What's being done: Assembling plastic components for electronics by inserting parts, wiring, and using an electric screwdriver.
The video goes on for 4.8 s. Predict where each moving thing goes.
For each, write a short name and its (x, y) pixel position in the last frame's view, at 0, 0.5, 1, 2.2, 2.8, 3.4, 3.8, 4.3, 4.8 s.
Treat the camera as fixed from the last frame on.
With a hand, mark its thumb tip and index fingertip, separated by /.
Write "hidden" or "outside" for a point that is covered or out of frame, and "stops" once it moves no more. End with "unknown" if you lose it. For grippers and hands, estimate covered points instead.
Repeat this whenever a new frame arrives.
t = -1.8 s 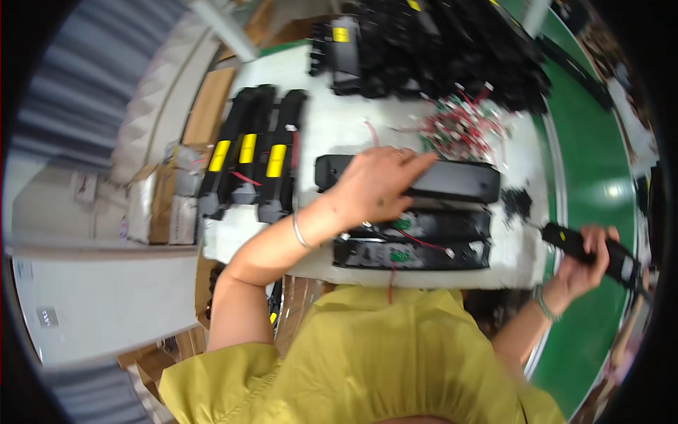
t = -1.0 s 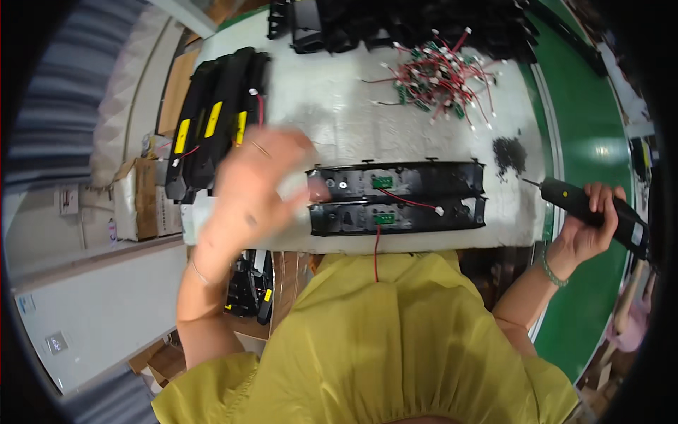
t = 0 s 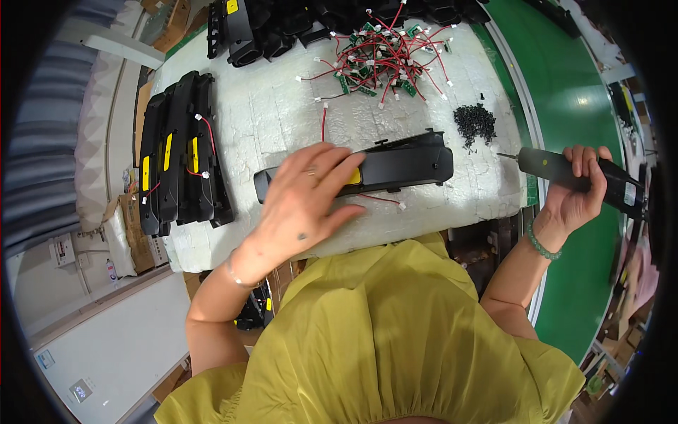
black electric screwdriver: (579, 179) (577, 175) (573, 164) (582, 154) (580, 161) (571, 150) (573, 159) (578, 169) (575, 169)
wired black housing with yellow label: (355, 173) (353, 170) (223, 149) (220, 152) (222, 157) (221, 163) (212, 159) (215, 158) (218, 158)
black housing with circuit board: (371, 149) (347, 182) (234, 180) (243, 181) stops
black plastic housing shell: hidden hidden hidden (307, 23) (364, 191) stops
black plastic housing shell: hidden hidden hidden hidden hidden hidden hidden (267, 8) outside
left hand: (346, 192)/(349, 153) (358, 193)/(360, 144) (244, 154)/(232, 115) (268, 102)/(265, 40) (259, 130)/(253, 100) (247, 143)/(242, 114) (247, 106)/(246, 77) outside outside
right hand: (595, 164)/(599, 146) (591, 163)/(595, 144) (581, 150)/(585, 135) (588, 135)/(593, 125) (587, 143)/(591, 130) (575, 133)/(581, 117) (576, 138)/(581, 124) (581, 154)/(589, 143) (578, 155)/(586, 141)

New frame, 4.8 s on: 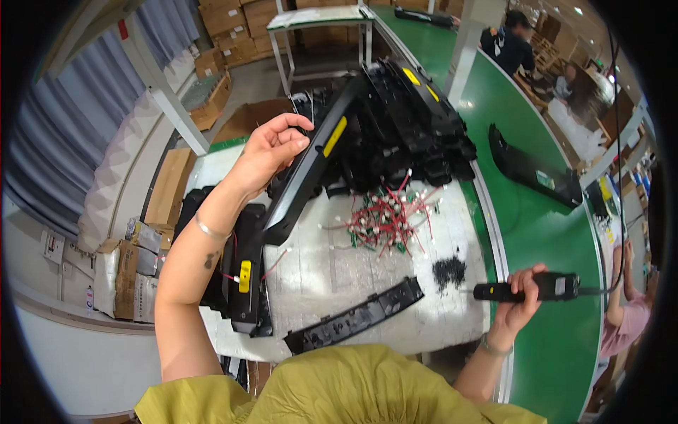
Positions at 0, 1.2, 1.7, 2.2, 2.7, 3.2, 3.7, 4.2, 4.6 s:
black electric screwdriver: (525, 288) (531, 307) (532, 305) (533, 297) (537, 303) (531, 296) (528, 299) (528, 293) (530, 299)
black plastic housing shell: (356, 319) (356, 319) (365, 318) (350, 303) stops
black plastic housing shell: (319, 156) (369, 244) (355, 288) (351, 287) (351, 271) stops
black plastic housing shell: hidden hidden hidden (343, 129) (341, 120) (388, 236) (352, 333) (345, 322) (345, 322)
left hand: (306, 140)/(311, 129) (341, 245)/(341, 241) (357, 301)/(352, 271) (364, 266)/(361, 251) (326, 107)/(344, 97) (356, 222)/(379, 207) (357, 328)/(367, 314) (308, 126)/(310, 125) (308, 111)/(310, 102)
right hand: (528, 277)/(537, 263) (541, 296)/(549, 279) (543, 296)/(549, 281) (539, 285)/(546, 270) (543, 291)/(550, 280) (541, 284)/(547, 268) (538, 288)/(544, 271) (533, 281)/(541, 267) (535, 286)/(543, 276)

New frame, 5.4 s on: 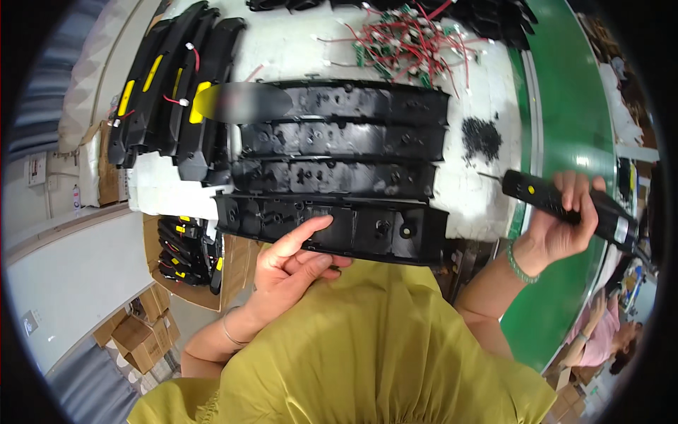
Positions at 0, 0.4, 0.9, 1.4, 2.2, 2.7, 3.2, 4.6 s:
black electric screwdriver: (568, 208) (564, 212) (569, 202) (575, 213) (561, 226) (560, 229) (559, 228) (577, 257)
black plastic housing shell: (332, 227) (337, 210) (343, 208) stops
left hand: (326, 265)/(328, 217) (341, 231)/(354, 214) (334, 235)/(344, 165) (442, 136)/(457, 132) (346, 53)/(352, 45) (315, 97)/(319, 86) (307, 206)/(312, 193) (464, 180)/(473, 168)
right hand: (587, 202)/(597, 180) (574, 200)/(587, 180) (573, 185)/(584, 169) (572, 192)/(583, 181) (559, 212)/(573, 200) (565, 215)/(575, 200) (573, 218)/(578, 201) (596, 266)/(619, 239)

